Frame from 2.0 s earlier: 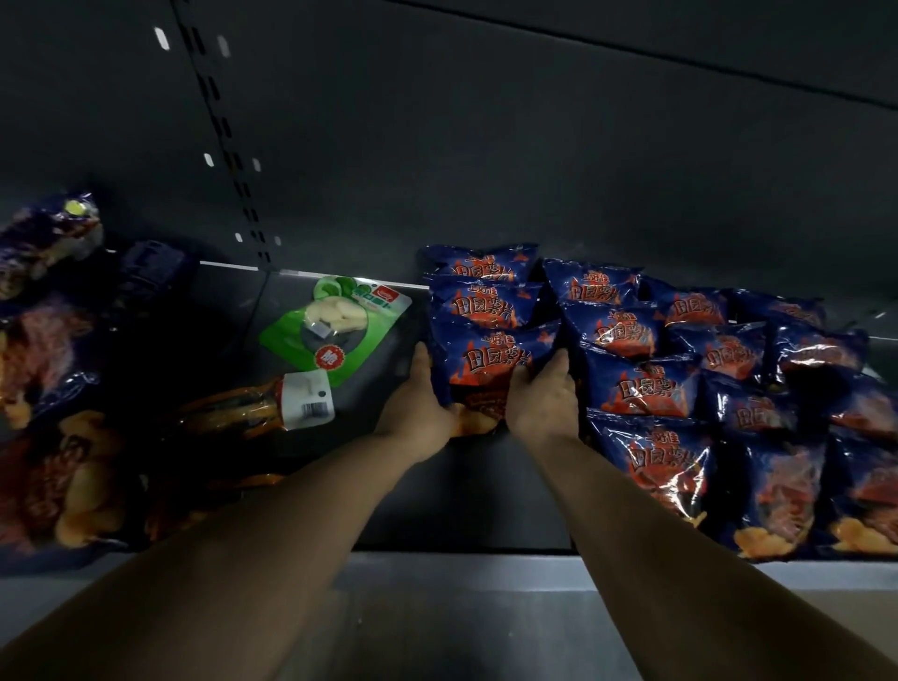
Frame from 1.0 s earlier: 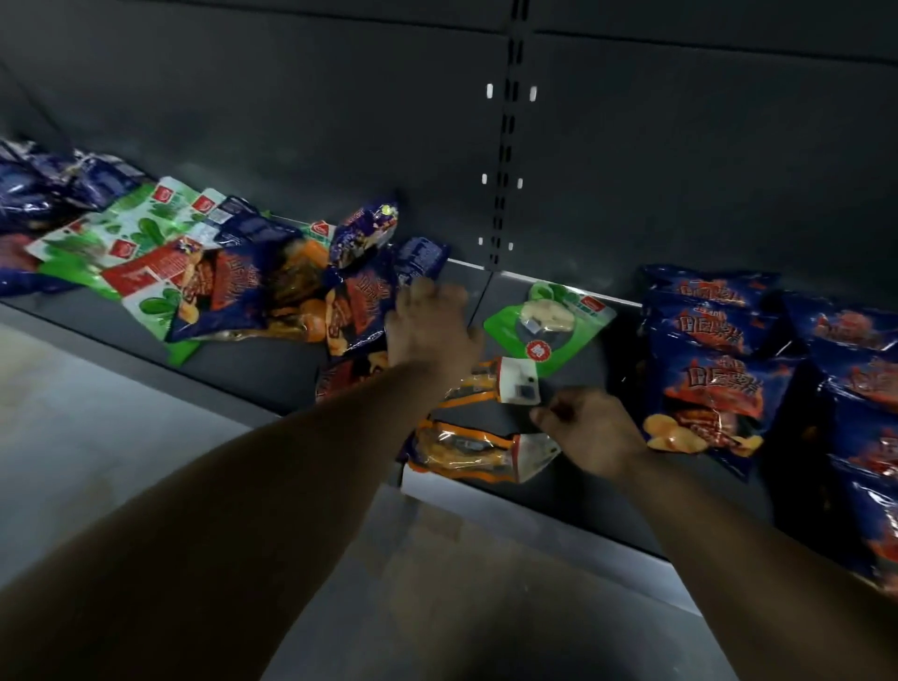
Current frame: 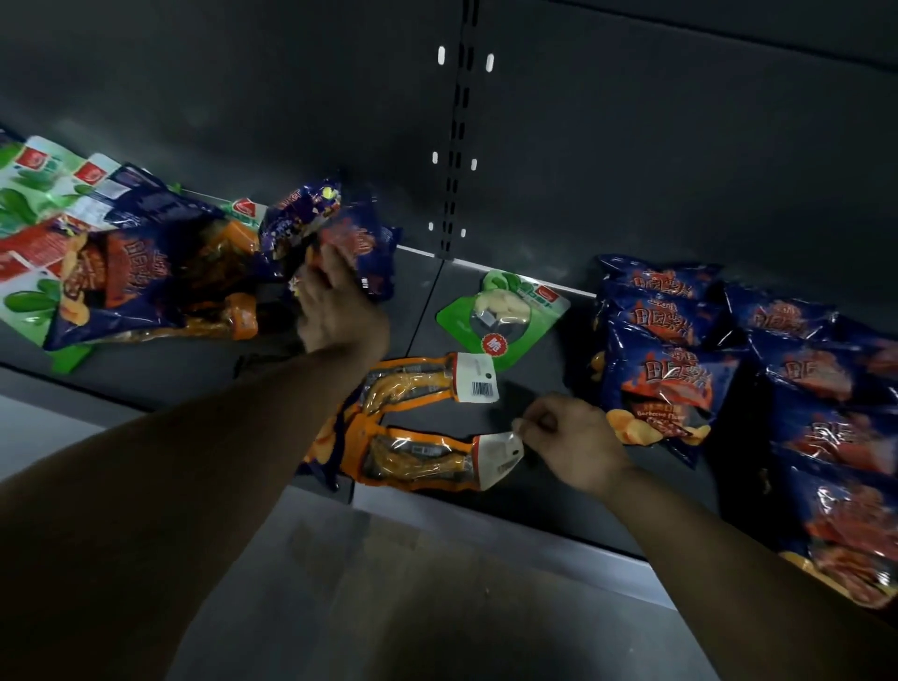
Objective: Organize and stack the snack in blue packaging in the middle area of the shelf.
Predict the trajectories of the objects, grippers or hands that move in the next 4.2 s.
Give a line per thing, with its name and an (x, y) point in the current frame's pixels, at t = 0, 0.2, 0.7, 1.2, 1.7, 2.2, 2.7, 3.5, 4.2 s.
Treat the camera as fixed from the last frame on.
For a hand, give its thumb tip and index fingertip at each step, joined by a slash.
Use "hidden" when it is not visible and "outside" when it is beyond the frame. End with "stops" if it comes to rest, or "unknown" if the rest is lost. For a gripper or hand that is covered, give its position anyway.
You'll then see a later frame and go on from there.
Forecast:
blue chip bag: (666, 393) (666, 393) (666, 393) (666, 393) (666, 393) (666, 393) (666, 393) (684, 373) (674, 367)
blue chip bag: (351, 253) (484, 254) (625, 322) (633, 436) (652, 452) (665, 469) (674, 480) (671, 484) (676, 464)
left hand: (383, 298)/(318, 235) (499, 311)/(443, 232) (650, 374)/(563, 263) (640, 449)/(644, 411) (669, 457)/(616, 423) (691, 480)/(636, 410) (689, 414)/(643, 365) (702, 412)/(631, 349) (671, 389)/(646, 338)
right hand: (513, 418)/(521, 423) (512, 355)/(530, 339) (645, 346)/(650, 336) (680, 411)/(695, 378) (723, 432)/(744, 399) (714, 454)/(719, 410) (718, 428)/(730, 382) (698, 399)/(727, 395) (691, 381)/(735, 380)

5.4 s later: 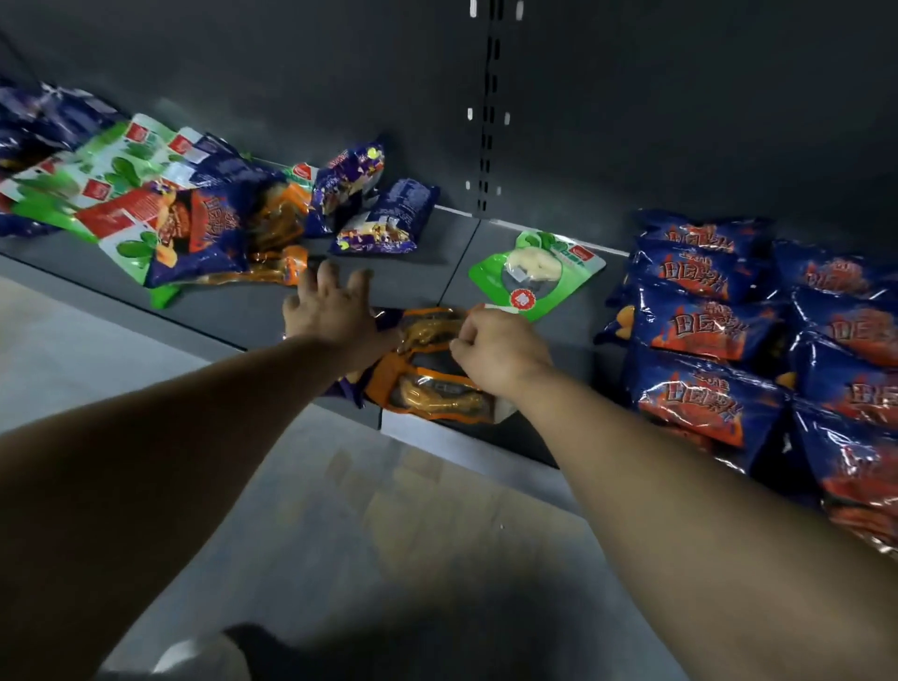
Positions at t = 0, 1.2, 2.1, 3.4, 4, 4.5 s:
blue chip bag: (344, 368) (330, 256) (383, 285) (390, 287) (378, 260) (455, 260)
left hand: (401, 328)/(365, 262) (361, 229)/(354, 230) (408, 253)/(421, 267) (383, 261)/(410, 281) (400, 261)/(400, 262) (460, 267)/(458, 270)
right hand: (456, 332)/(461, 343) (355, 320)/(418, 239) (419, 288)/(427, 282) (422, 300)/(440, 290) (446, 259)/(480, 273) (479, 278)/(489, 277)

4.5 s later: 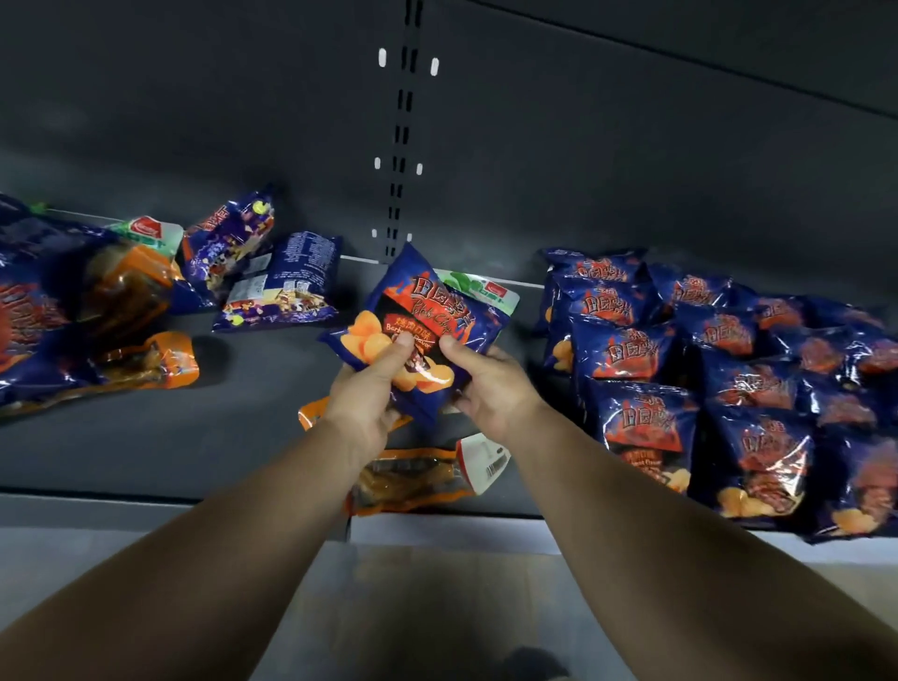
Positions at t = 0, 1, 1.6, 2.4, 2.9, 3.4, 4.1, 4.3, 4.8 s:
blue chip bag: (417, 334) (511, 284) (490, 291) (488, 288) (484, 286) (489, 273) stops
blue chip bag: (282, 282) (282, 282) (282, 282) (282, 282) (289, 280) (335, 265) (363, 316) (370, 349) (397, 357)
green snack pouch: (477, 296) (443, 314) (404, 318) (364, 327) (326, 344) stops
left hand: (412, 336)/(400, 334) (471, 323)/(440, 295) (444, 384)/(409, 337) (355, 321)/(328, 315) (315, 310)/(312, 304) (345, 279)/(350, 264) (306, 279)/(300, 291) (381, 340)/(366, 316) (406, 360)/(378, 321)
right hand: (434, 344)/(439, 339) (524, 282)/(533, 281) (505, 288)/(514, 288) (520, 283)/(536, 277) (491, 309)/(539, 289) (367, 332)/(399, 243) (385, 326)/(386, 313) (395, 353)/(388, 339) (433, 288)/(432, 312)

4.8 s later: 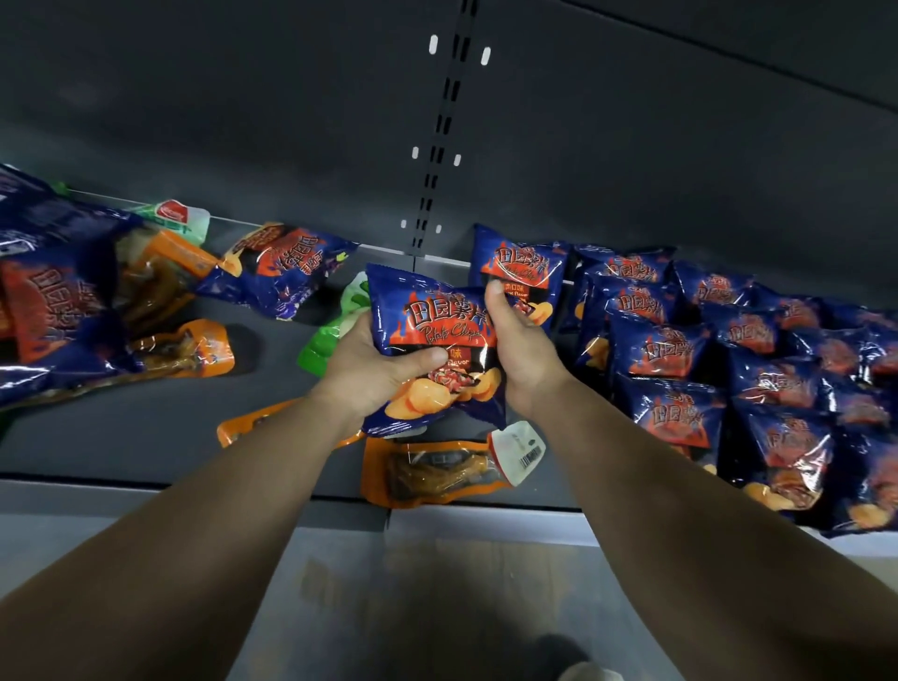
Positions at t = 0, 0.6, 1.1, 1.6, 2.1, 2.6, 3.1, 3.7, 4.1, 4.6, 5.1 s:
blue chip bag: (435, 351) (483, 347) (527, 319) (531, 320) (536, 314) stops
blue chip bag: (279, 267) (279, 267) (279, 267) (279, 267) (279, 267) (278, 258) (338, 302) (307, 369) (403, 315) (389, 321) (465, 381)
left hand: (450, 355)/(420, 315) (480, 337)/(441, 310) (511, 339)/(490, 302) (507, 338)/(474, 297) (335, 290)/(330, 318) (289, 251)/(289, 285) (326, 308)/(310, 307) (280, 314)/(282, 299) (310, 285)/(338, 306) (387, 326)/(379, 315) (457, 402)/(452, 360)
right hand: (476, 282)/(467, 306) (501, 332)/(505, 333) (551, 311)/(574, 309) (548, 321)/(594, 304) (419, 316)/(442, 283) (427, 350)/(451, 314) (362, 286)/(407, 238) (336, 355)/(338, 350) (425, 309)/(433, 328) (452, 302)/(457, 326) (498, 295)/(480, 322)

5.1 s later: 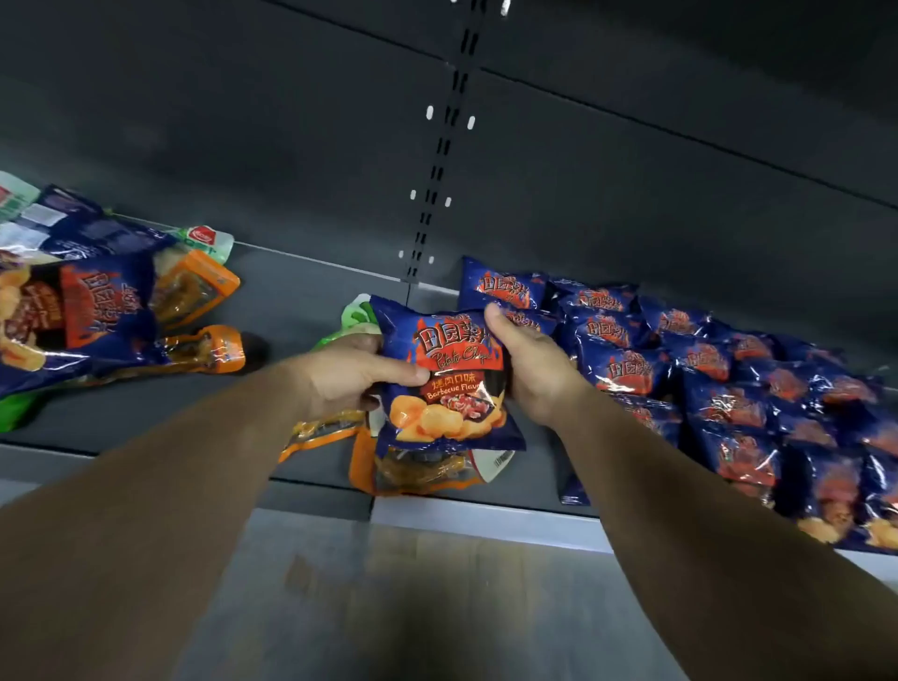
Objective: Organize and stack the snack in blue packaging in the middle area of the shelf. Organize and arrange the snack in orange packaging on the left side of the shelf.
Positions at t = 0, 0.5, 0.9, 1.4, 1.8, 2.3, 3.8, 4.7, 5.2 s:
blue chip bag: (443, 376) (479, 388) (509, 375) (503, 383) (503, 385) (502, 388) stops
green snack pouch: (354, 323) (354, 323) (354, 323) (354, 323) (354, 323) (354, 323) (354, 323) (369, 348) (374, 352)
orange snack pack with white tab: (326, 428) (326, 428) (326, 428) (326, 428) (326, 428) (321, 422) (273, 395) (219, 394) (219, 394)
orange snack pack with white tab: (425, 468) (425, 468) (425, 468) (425, 468) (425, 468) (425, 468) (402, 465) (397, 456) (397, 441)
left hand: (435, 390)/(434, 362) (468, 380)/(453, 364) (488, 371)/(477, 344) (504, 410)/(461, 343) (469, 413)/(451, 336) (381, 394)/(364, 346) (276, 389)/(233, 382) (351, 376)/(340, 342) (331, 365)/(320, 359)
right hand: (473, 307)/(460, 333) (513, 356)/(507, 374) (519, 380)/(547, 375) (515, 388)/(567, 370) (516, 389)/(571, 368) (505, 377)/(549, 344) (359, 470)/(391, 439) (371, 451)/(377, 437) (399, 419)/(408, 384)

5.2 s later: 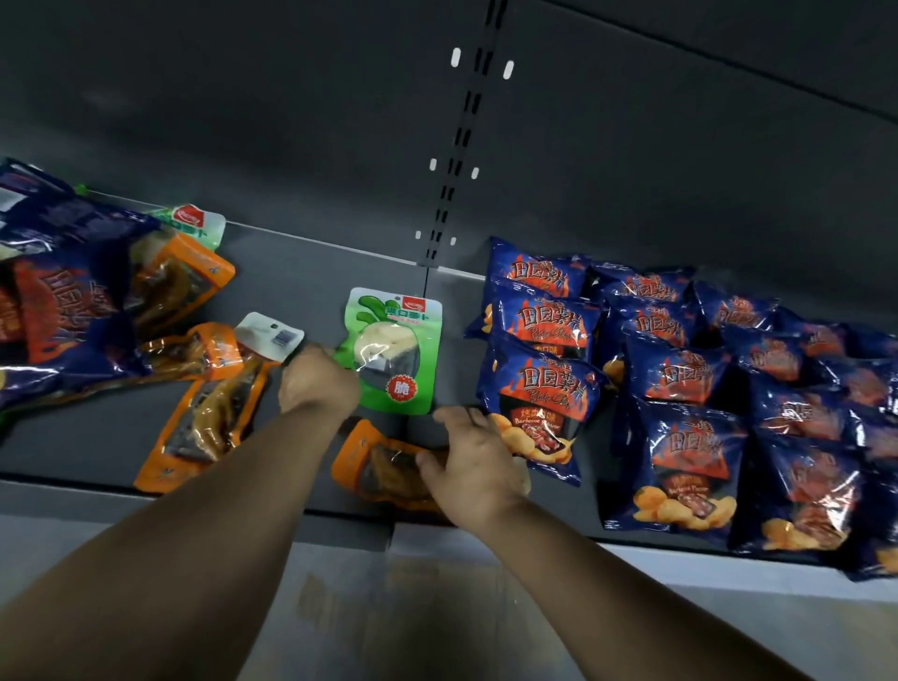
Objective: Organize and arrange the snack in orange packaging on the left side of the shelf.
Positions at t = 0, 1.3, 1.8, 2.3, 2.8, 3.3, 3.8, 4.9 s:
green snack pouch: (389, 350) (519, 377) (663, 427) outside outside outside outside outside
orange snack pack with white tab: (418, 473) (441, 503) (441, 503) hidden hidden hidden hidden hidden
left hand: (341, 367)/(329, 359) (512, 356)/(513, 343) (676, 401)/(682, 390) outside outside outside outside outside
right hand: (419, 438)/(429, 394) (539, 368)/(532, 352) (693, 425)/(673, 414) outside outside outside outside outside

